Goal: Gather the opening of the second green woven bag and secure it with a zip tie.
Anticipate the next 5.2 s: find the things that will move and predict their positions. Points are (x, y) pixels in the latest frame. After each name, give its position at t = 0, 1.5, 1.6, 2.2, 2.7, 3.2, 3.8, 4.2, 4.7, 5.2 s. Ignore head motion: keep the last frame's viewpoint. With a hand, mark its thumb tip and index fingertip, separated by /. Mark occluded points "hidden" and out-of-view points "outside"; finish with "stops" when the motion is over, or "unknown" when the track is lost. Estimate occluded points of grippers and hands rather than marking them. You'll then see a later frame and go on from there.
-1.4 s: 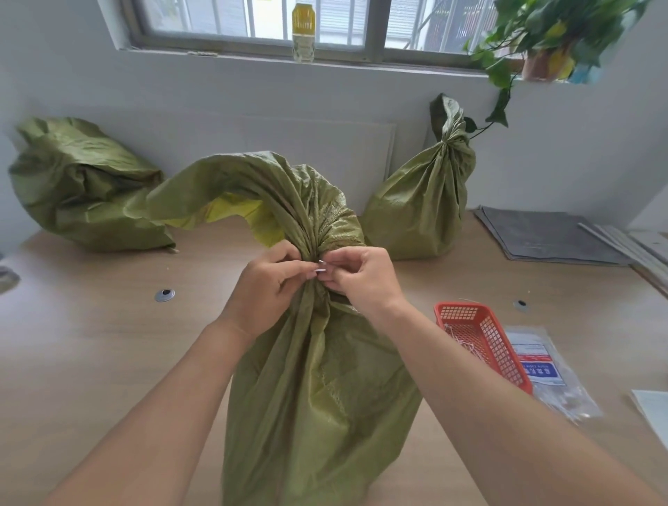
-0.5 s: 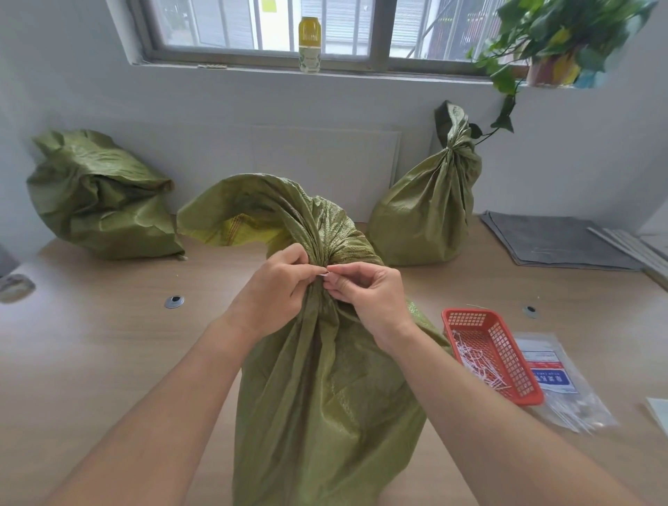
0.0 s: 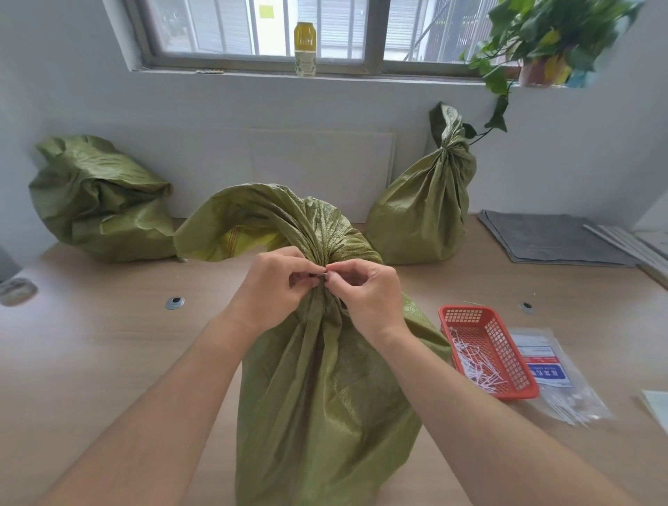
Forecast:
green woven bag: (322, 370) (326, 373) (326, 372) (325, 372) (329, 374) (325, 375) (330, 372) (325, 375) (310, 359) (298, 351)
white zip tie: (323, 274) (326, 277) (326, 276) (327, 279) (334, 281) (328, 277) (327, 284) (323, 287) (266, 259) (266, 259)
left hand: (314, 281)/(325, 270) (323, 281)/(330, 272) (324, 280)/(331, 271) (330, 283)/(330, 276) (339, 287)/(337, 278) (324, 279)/(319, 281) (331, 290)/(325, 289) (324, 291)/(319, 290) (279, 261)/(292, 258) (249, 252)/(258, 252)
right hand: (329, 276)/(328, 271) (338, 278)/(335, 272) (337, 277)/(336, 271) (337, 279)/(335, 274) (335, 284)/(339, 286) (350, 274)/(349, 280) (334, 283)/(349, 300) (329, 286)/(345, 301) (352, 239)/(329, 257) (325, 240)/(307, 246)

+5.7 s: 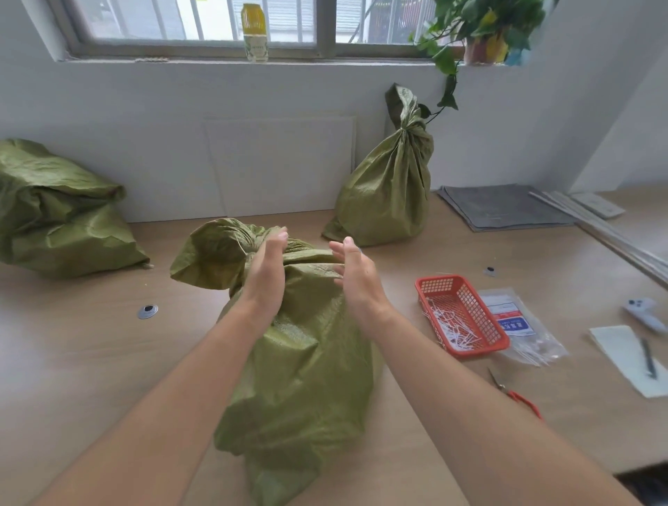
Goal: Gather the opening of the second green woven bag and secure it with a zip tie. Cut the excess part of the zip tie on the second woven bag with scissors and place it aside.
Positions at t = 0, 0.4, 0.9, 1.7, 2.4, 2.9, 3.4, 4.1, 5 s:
orange-handled scissors: (516, 396) (516, 396) (516, 396) (504, 396) (498, 406) (502, 352) (512, 289) (411, 220) (277, 202)
left hand: (285, 234)/(289, 225) (403, 273)/(392, 263) (499, 318)/(471, 310) (513, 372)/(491, 369) (501, 373)/(490, 372) (515, 340)/(526, 342) (568, 283)/(545, 276) (454, 226)/(423, 212) (228, 200)/(233, 201)
right hand: (345, 238)/(324, 242) (435, 272)/(411, 269) (506, 321)/(481, 319) (520, 406)/(515, 398) (527, 419)/(526, 408) (522, 356)/(522, 364) (539, 298)/(535, 309) (431, 234)/(429, 245) (273, 198)/(274, 214)

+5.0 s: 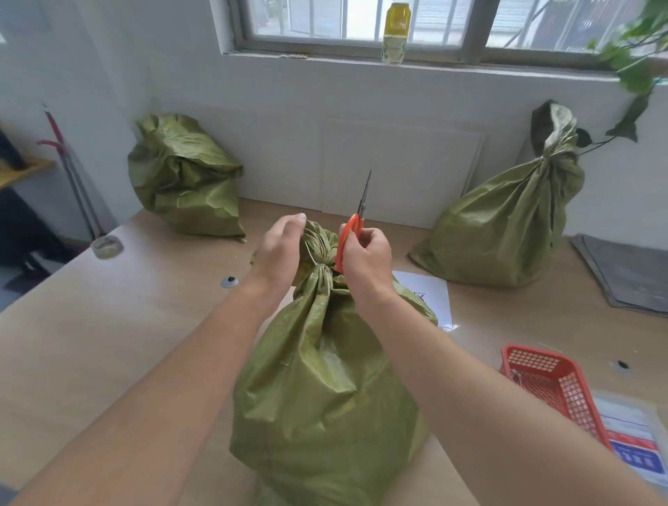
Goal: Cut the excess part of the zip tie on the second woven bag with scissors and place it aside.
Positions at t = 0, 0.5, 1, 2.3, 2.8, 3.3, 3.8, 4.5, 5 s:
white zip tie tail piece: hidden hidden hidden hidden (295, 219) (333, 252) (421, 328) (602, 421) (566, 427)
orange-handled scissors: (355, 221) (355, 229) (341, 271) (334, 263) (352, 246) (370, 256) (467, 347) outside (645, 495)
left hand: (300, 214)/(308, 214) (305, 248)/(308, 242) (304, 240)/(305, 230) (308, 235)/(303, 226) (308, 224)/(302, 217) (329, 249)/(322, 252) (411, 323)/(412, 324) (586, 411)/(583, 410) (561, 422)/(561, 415)
right hand: (348, 220)/(345, 235) (353, 230)/(352, 246) (348, 282)/(360, 287) (353, 270)/(354, 276) (355, 260)/(363, 274) (364, 256)/(360, 281) (446, 335)/(441, 355) (620, 450)/(623, 446) (604, 499)/(613, 498)

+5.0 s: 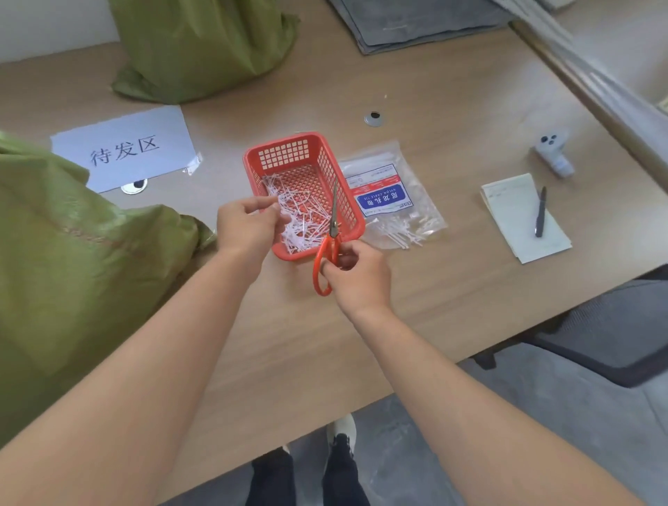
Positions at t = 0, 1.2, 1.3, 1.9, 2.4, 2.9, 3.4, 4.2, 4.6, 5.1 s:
green woven bag: (68, 271) (68, 271) (68, 271) (68, 271) (68, 271) (68, 271) (68, 271) (68, 271) outside outside
orange-handled scissors: (331, 240) (344, 302) (342, 304) (347, 340) (347, 340) (347, 340) hidden hidden hidden hidden
left hand: (275, 210)/(277, 203) (264, 256)/(265, 253) (263, 258)/(265, 256) (258, 217)/(262, 228) outside unknown
right hand: (320, 262)/(326, 256) (357, 310)/(356, 309) (352, 307)/(354, 308) (332, 222)/(316, 245) (156, 60)/(150, 163) unknown

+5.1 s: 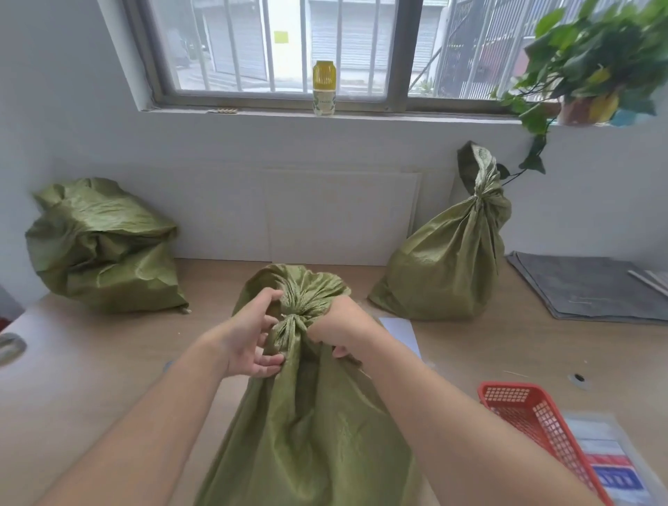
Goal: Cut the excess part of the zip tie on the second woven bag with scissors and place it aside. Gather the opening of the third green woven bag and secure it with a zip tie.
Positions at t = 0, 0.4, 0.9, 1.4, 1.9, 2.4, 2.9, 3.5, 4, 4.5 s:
green woven bag: (311, 407) (300, 311) (323, 244) stops
left hand: (285, 293)/(287, 329) (293, 203)/(303, 229) (310, 168)/(324, 176) (306, 190)/(314, 190) (297, 160)/(305, 158) (220, 182)/(235, 185) outside outside outside outside
right hand: (321, 332)/(325, 328) (319, 247)/(319, 245) (332, 195)/(331, 194) (339, 199)/(345, 196) (339, 171)/(338, 168) (286, 187)/(281, 184) outside outside outside outside

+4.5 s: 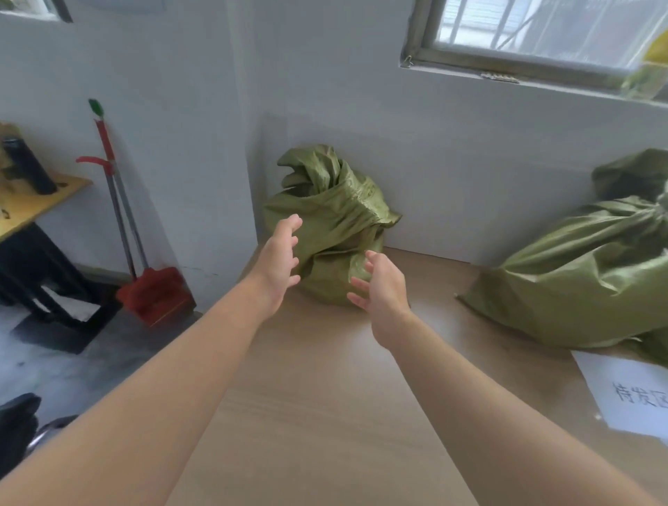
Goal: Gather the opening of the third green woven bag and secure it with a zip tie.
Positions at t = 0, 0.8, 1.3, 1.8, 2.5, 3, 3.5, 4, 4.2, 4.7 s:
green woven bag: (329, 224) (329, 224) (333, 228) (335, 255) (354, 300) (383, 351) (469, 434) (633, 500) outside outside
left hand: (294, 218)/(300, 220) (313, 182)/(313, 188) (333, 215)/(344, 213) (348, 217)/(356, 209) (392, 237)/(403, 229) (510, 283)/(515, 262) outside outside outside outside
right hand: (370, 256)/(364, 253) (362, 218)/(358, 219) (351, 213)/(342, 216) (378, 212)/(369, 207) (440, 243)/(429, 232) (557, 278)/(534, 265) outside outside outside outside

